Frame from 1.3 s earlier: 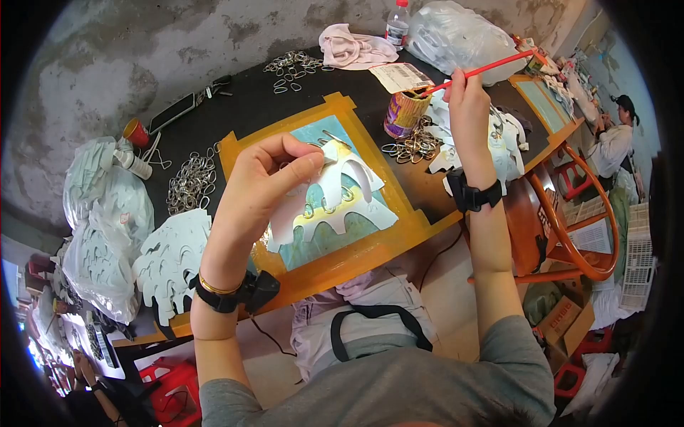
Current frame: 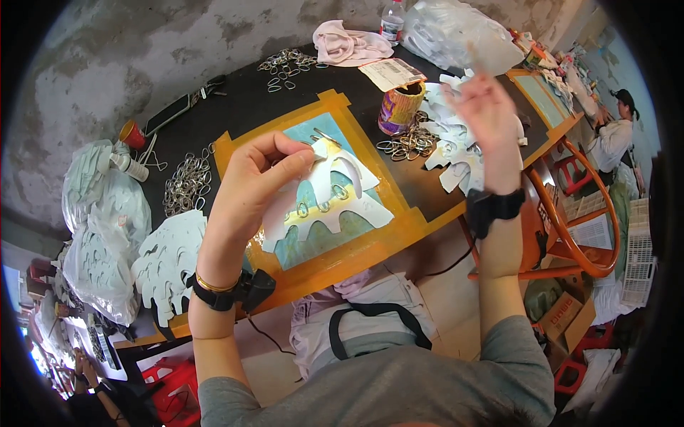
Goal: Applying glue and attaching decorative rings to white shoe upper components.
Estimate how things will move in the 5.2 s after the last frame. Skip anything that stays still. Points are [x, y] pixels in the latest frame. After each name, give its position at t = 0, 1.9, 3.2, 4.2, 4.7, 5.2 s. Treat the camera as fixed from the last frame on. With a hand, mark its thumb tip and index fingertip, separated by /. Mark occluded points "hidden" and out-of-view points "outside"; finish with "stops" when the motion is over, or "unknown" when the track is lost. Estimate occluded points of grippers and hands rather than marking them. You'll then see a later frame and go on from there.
red-handled glue brush: [476, 62] [473, 80] [467, 124] [443, 218] [435, 199] [442, 187]
white shoe upper piece with metal rings: [326, 174] hidden [316, 163] [299, 164] stops
right hand: [489, 76]/[488, 82] [476, 74]/[464, 74] [457, 119]/[456, 111] [505, 259]/[490, 231] [484, 234]/[468, 199] [475, 198]/[467, 183]

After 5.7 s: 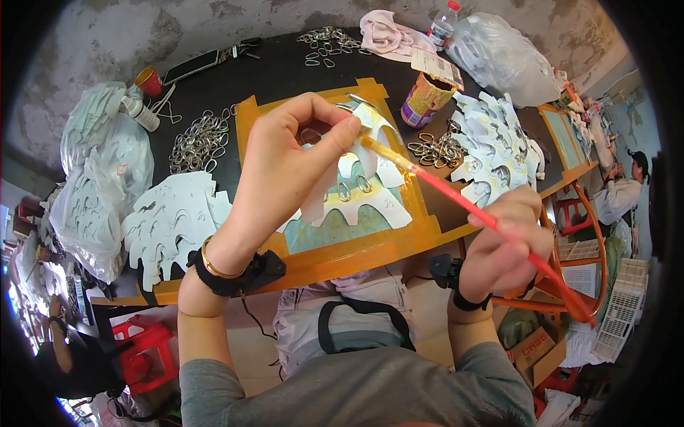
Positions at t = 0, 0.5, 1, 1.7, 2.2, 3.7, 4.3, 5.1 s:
red-handled glue brush: [486, 219] [472, 228] [472, 224] [474, 81] [510, 111] [504, 115] stops
white shoe upper piece with metal rings: [351, 152] [345, 154] [344, 152] [371, 169] [368, 154] [376, 177] [377, 176] [370, 119]
left hand: [357, 126]/[348, 129] [353, 116]/[348, 124] [351, 116]/[347, 124] [364, 138]/[363, 144] [359, 127]/[358, 135] [376, 143]/[368, 128] [376, 144]/[363, 121] [372, 152]/[347, 110]
right hand: [519, 239]/[511, 218] [487, 258]/[493, 240] [480, 260]/[487, 245] [500, 130]/[488, 114] [500, 101]/[491, 99] [402, 161]/[395, 161] [412, 149]/[402, 149] [382, 151]/[399, 147]

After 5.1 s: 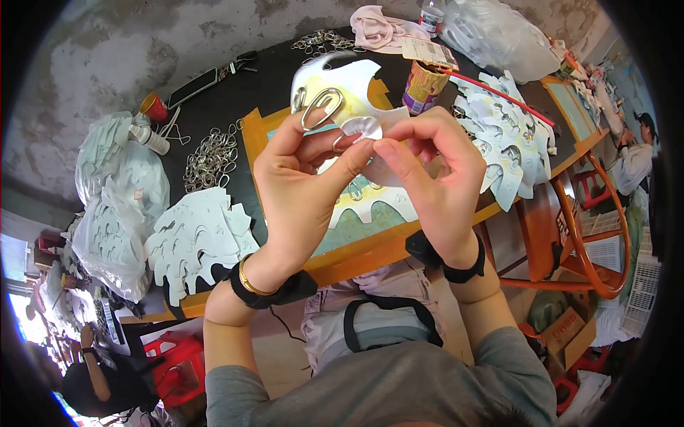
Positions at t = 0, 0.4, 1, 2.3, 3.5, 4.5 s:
white shoe upper piece with metal rings: [361, 117] [361, 116] [382, 118] [380, 167] [390, 166] [370, 130]
left hand: [367, 150]/[339, 112] [370, 150]/[338, 111] [380, 166]/[367, 121] [371, 159]/[378, 136] [373, 150]/[377, 136] [378, 154]/[369, 145]
right hand: [377, 148]/[394, 141] [381, 148]/[395, 144] [427, 107]/[413, 117] [392, 152]/[396, 163] [412, 127]/[421, 148] [388, 145]/[390, 140]

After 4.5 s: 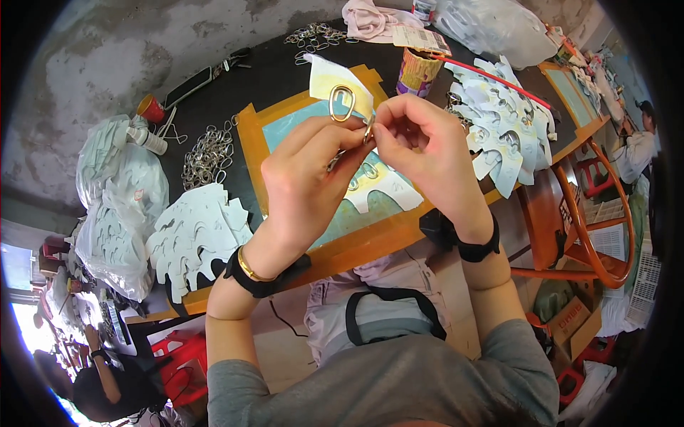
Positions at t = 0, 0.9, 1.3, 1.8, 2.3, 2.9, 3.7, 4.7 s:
white shoe upper piece with metal rings: [358, 120] [376, 156] [396, 223] [400, 219] [403, 216] [400, 213] [387, 200] [392, 213]
left hand: [367, 143]/[357, 135] [376, 150]/[378, 147] [387, 216]/[390, 216] [396, 232]/[392, 221] [395, 225]/[396, 210] [398, 232]/[390, 216] [386, 215]/[367, 193] [390, 226]/[375, 210]
right hand: [376, 133]/[379, 129] [393, 164]/[403, 157] [404, 225]/[410, 219] [406, 228]/[411, 222] [404, 220]/[407, 216] [406, 218]/[409, 214] [415, 207]/[429, 197] [404, 224]/[408, 217]

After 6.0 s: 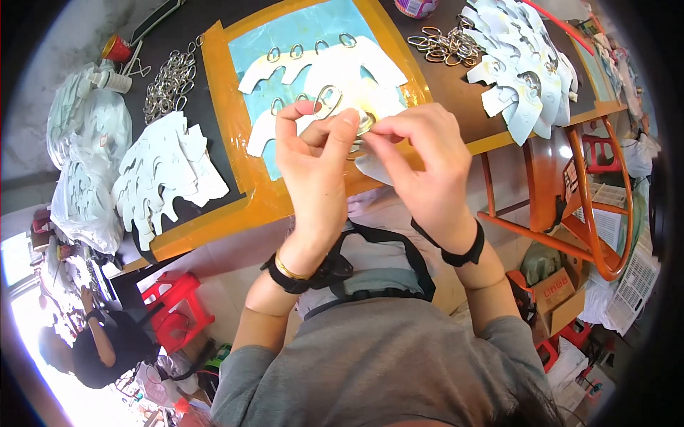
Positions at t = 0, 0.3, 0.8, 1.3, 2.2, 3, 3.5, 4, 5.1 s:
white shoe upper piece with metal rings: [358, 109] [347, 104] [345, 112] [363, 113] [369, 132] [332, 102] [350, 112] [327, 96] [325, 112]
left hand: [348, 116]/[312, 107] [347, 129]/[324, 114] [348, 125]/[318, 114] [359, 133]/[329, 121] [376, 167]/[360, 170] [332, 117]/[329, 116] [371, 134]/[357, 115] [326, 109]/[322, 88] [357, 127]/[342, 106]
right hand: [378, 136]/[391, 130] [363, 142]/[377, 134] [370, 149]/[379, 141] [371, 138]/[389, 145] [394, 174]/[403, 168] [354, 133]/[365, 125] [394, 144]/[396, 149] [376, 111]/[380, 105] [374, 140]/[389, 145]

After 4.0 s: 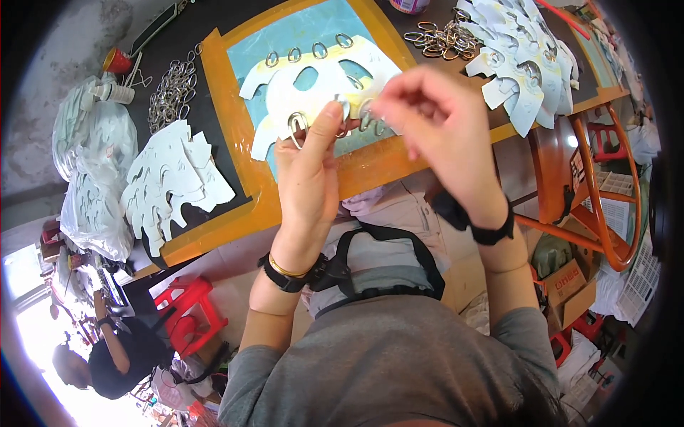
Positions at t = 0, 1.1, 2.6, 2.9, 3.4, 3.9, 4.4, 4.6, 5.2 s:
white shoe upper piece with metal rings: [331, 96] [330, 112] [334, 105] [335, 118] [340, 117] [344, 119] [338, 124] [330, 129] [343, 137]
left hand: [330, 109]/[325, 88] [362, 126]/[346, 105] [357, 109]/[355, 98] [374, 129]/[357, 101] [370, 133]/[363, 109] [378, 141]/[367, 114] [370, 137]/[354, 105] [373, 152]/[354, 116] [381, 165]/[362, 124]
right hand: [380, 110]/[384, 103] [379, 139]/[395, 143] [386, 120]/[389, 126] [387, 124]/[395, 131] [401, 119]/[410, 105] [383, 123]/[393, 120] [376, 126]/[383, 125] [379, 141]/[390, 137] [385, 158]/[404, 113]

